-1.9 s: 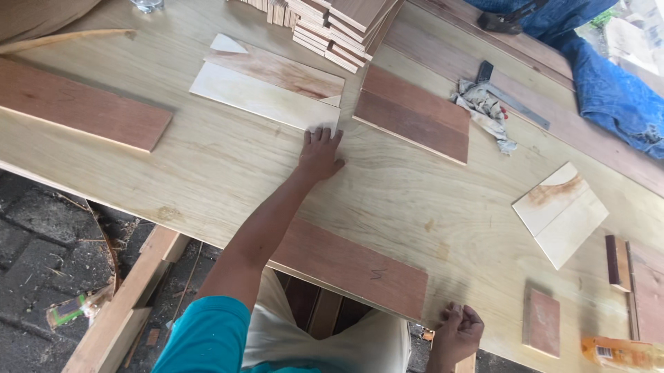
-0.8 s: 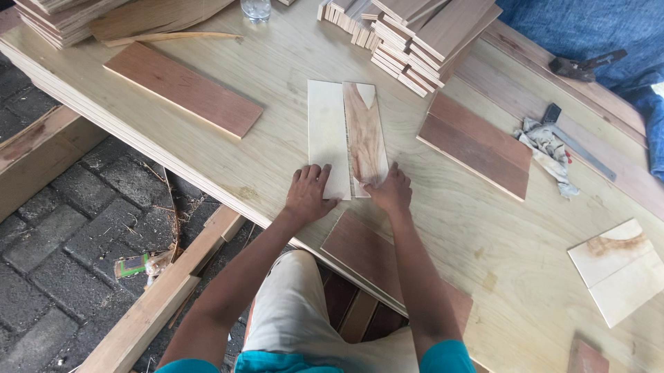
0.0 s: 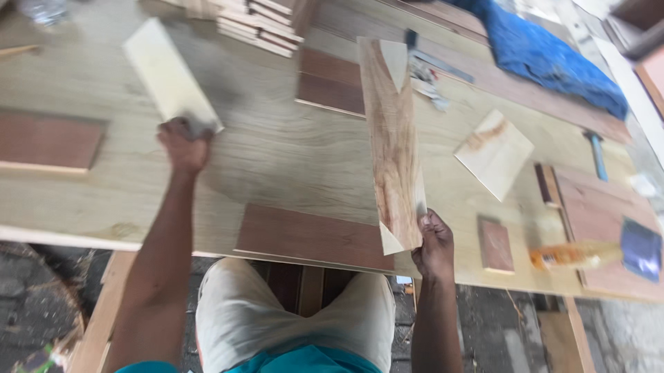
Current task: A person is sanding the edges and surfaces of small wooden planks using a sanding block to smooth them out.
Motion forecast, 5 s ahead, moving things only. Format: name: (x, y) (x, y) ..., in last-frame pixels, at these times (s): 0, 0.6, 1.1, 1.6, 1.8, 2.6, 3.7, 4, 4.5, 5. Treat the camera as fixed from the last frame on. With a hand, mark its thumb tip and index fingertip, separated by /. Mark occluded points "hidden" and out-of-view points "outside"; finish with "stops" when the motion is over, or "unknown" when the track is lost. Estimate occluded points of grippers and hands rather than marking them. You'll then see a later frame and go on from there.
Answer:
thin wood-grain veneer sheet: (392, 145) (438, 206) (332, 197) (308, 221) (310, 226) (294, 236) (169, 234) (167, 190) (176, 219) (290, 248)
pale white thin plank: (172, 81) (172, 96) (198, 111) stops
left hand: (214, 135)/(183, 124) (155, 96)/(155, 111) (306, 232)/(325, 218) (278, 264)/(285, 241) (283, 278)/(302, 265) (292, 288)/(303, 267) (158, 346)/(186, 295) (209, 305)/(219, 240) (209, 315)/(210, 249) (262, 323)/(248, 229)
right hand: (425, 224)/(415, 220) (436, 278)/(426, 269) (370, 271)/(356, 268) (351, 241)/(384, 188) (319, 291)/(342, 232) (383, 258)/(372, 239) (450, 241)/(446, 239) (353, 266)/(354, 259) (342, 267)/(344, 266) (427, 288)/(426, 283)

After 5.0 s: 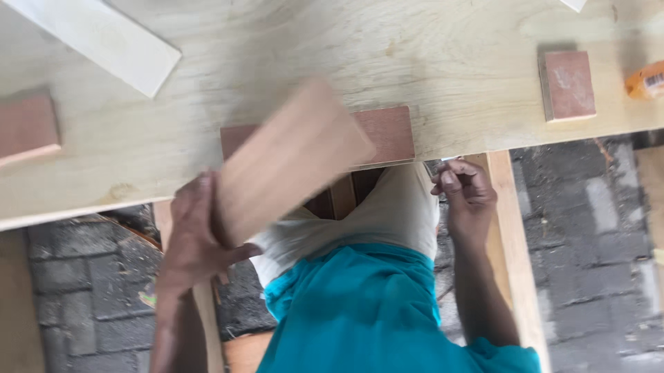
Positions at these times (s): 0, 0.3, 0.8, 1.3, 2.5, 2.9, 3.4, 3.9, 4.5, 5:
thin wood-grain veneer sheet: (280, 171) (312, 175) (320, 165) (321, 139) (314, 142) (313, 143) stops
left hand: (261, 256)/(211, 171) (282, 227)/(278, 147) (308, 210)/(287, 131) (325, 180)/(317, 111) (315, 175)/(310, 115) (315, 176)/(308, 116) stops
right hand: (447, 173)/(447, 167) (425, 174)/(433, 155) (424, 173)/(427, 161) (428, 148)/(434, 138) (416, 157)/(434, 145) (417, 157)/(435, 147) (419, 158)/(435, 148) (417, 158)/(435, 148) stops

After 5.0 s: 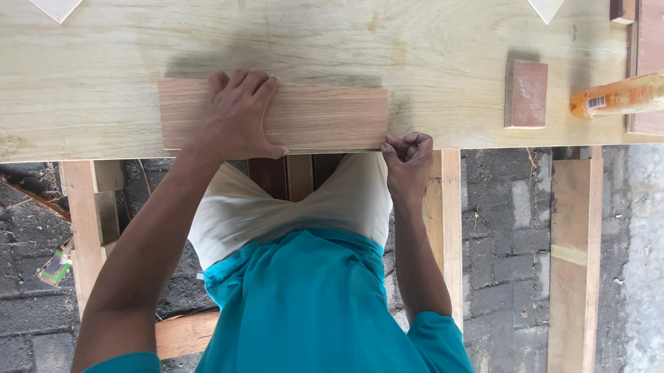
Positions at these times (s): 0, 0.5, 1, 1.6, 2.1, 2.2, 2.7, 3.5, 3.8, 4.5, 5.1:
thin wood-grain veneer sheet: (274, 116) (277, 113) (276, 113) (274, 114) (284, 115) (283, 116) (287, 119) (268, 125) (268, 124) (287, 119) (283, 115)
left hand: (281, 153)/(277, 85) (286, 154)/(279, 85) (284, 155)/(279, 89) (281, 153)/(278, 84) (300, 145)/(279, 68) (294, 114)/(273, 62) (153, 77)/(153, 42) (173, 172)/(165, 159) (175, 172)/(166, 155) (187, 137)/(171, 127) (187, 130)/(165, 125)
right hand: (384, 144)/(406, 138) (367, 149)/(378, 128) (364, 154)/(365, 95) (381, 131)/(402, 117) (380, 133)/(399, 117) (381, 133)/(399, 117) (387, 133)/(406, 120) (229, 159)/(189, 74) (224, 156)/(184, 73) (235, 142)/(247, 68) (377, 118)/(395, 130)

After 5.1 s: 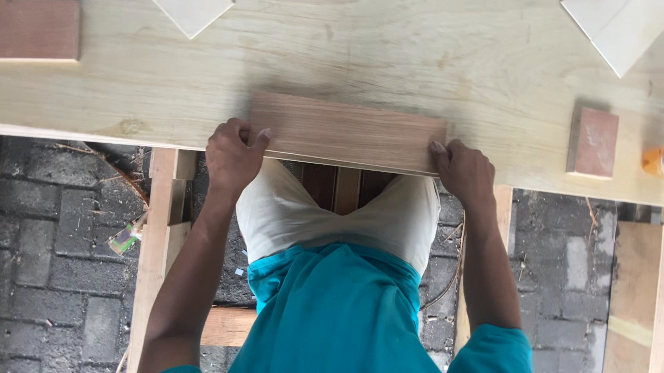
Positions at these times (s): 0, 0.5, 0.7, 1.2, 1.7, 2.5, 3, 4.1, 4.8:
thin wood-grain veneer sheet: (348, 133) (348, 133) (346, 132) (341, 130) (337, 133) stops
left hand: (266, 135)/(248, 129) (268, 135)/(250, 132) (262, 134)/(248, 131) (258, 164)/(263, 104) (255, 152)/(274, 106) (261, 128)/(255, 109) (263, 130)/(258, 120) (402, 171)/(421, 132) (406, 171)/(418, 133)
right hand: (434, 147)/(449, 160) (433, 147)/(447, 159) (432, 146)/(449, 161) (422, 177)/(431, 122) (424, 177)/(428, 124) (433, 149)/(443, 140) (436, 149)/(441, 147) (434, 149)/(440, 151) (437, 149)/(452, 137)

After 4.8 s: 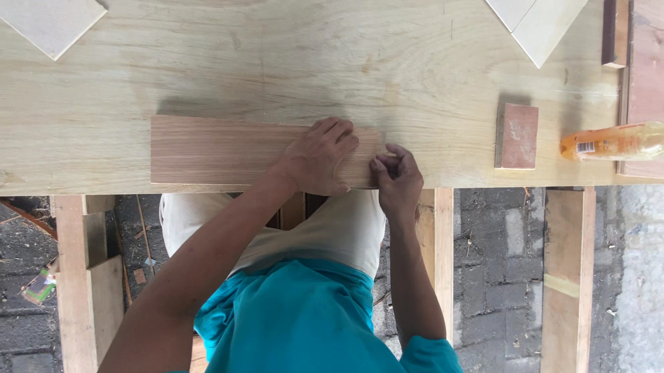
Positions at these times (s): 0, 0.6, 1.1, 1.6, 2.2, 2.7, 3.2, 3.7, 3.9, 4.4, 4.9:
thin wood-grain veneer sheet: (266, 153) (289, 160) (277, 158) (272, 191) (261, 209) (253, 214) (232, 274) (214, 275) (215, 274) (216, 266) (323, 129)
reddish plywood plank with pencil mark: hidden hidden hidden (262, 198) (253, 215) (254, 216) (236, 273) (219, 273) (218, 273) (220, 264) (322, 131)
left hand: (345, 190)/(352, 149) (334, 189)/(318, 128) (181, 191)/(156, 159) (276, 208)/(210, 150) (228, 200)/(205, 158) (150, 196)/(123, 172) (142, 204)/(131, 175) (224, 240)/(104, 191) (228, 244)/(117, 190) (232, 237)/(123, 185) (294, 181)/(287, 182)
right hand: (375, 162)/(389, 148) (353, 168)/(371, 147) (330, 203)/(331, 140) (315, 279)/(299, 227) (303, 297)/(306, 232) (298, 277)/(347, 232) (244, 257)/(251, 220) (217, 276)/(220, 239) (218, 283)/(223, 248) (230, 245)/(225, 234) (380, 100)/(385, 92)

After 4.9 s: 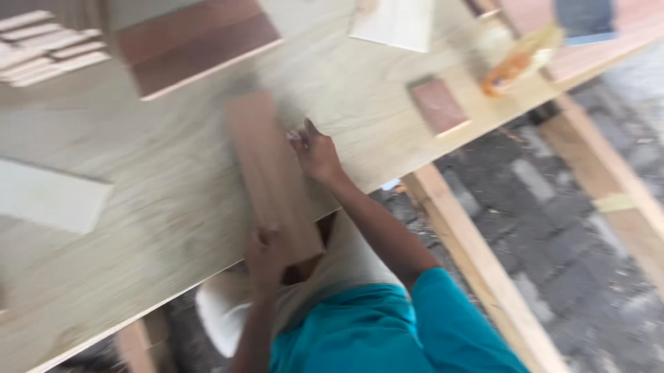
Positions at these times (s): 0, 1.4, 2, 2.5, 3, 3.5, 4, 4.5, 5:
thin wood-grain veneer sheet: (273, 178) (254, 170) (259, 150) stops
reddish plywood plank with pencil mark: (273, 180) (253, 172) (258, 151) stops
small sanding block: (439, 106) (317, 223) (297, 203) (227, 111) (291, 165) (307, 193) (248, 102) (306, 205) (244, 141)
left hand: (271, 227)/(269, 231) (289, 246)/(269, 215) (296, 235)/(293, 226) (288, 231)/(287, 222) (288, 228)/(286, 221) (288, 234)/(285, 224) (284, 233)/(285, 222) (288, 241)/(288, 225) (284, 244)/(286, 223)
right hand: (296, 135)/(299, 128) (302, 250)/(313, 193) (266, 223)/(293, 181) (205, 122)/(223, 94) (264, 171)/(284, 139) (279, 201)/(300, 165) (221, 105)/(243, 84) (279, 214)/(294, 173) (219, 146)/(236, 120)

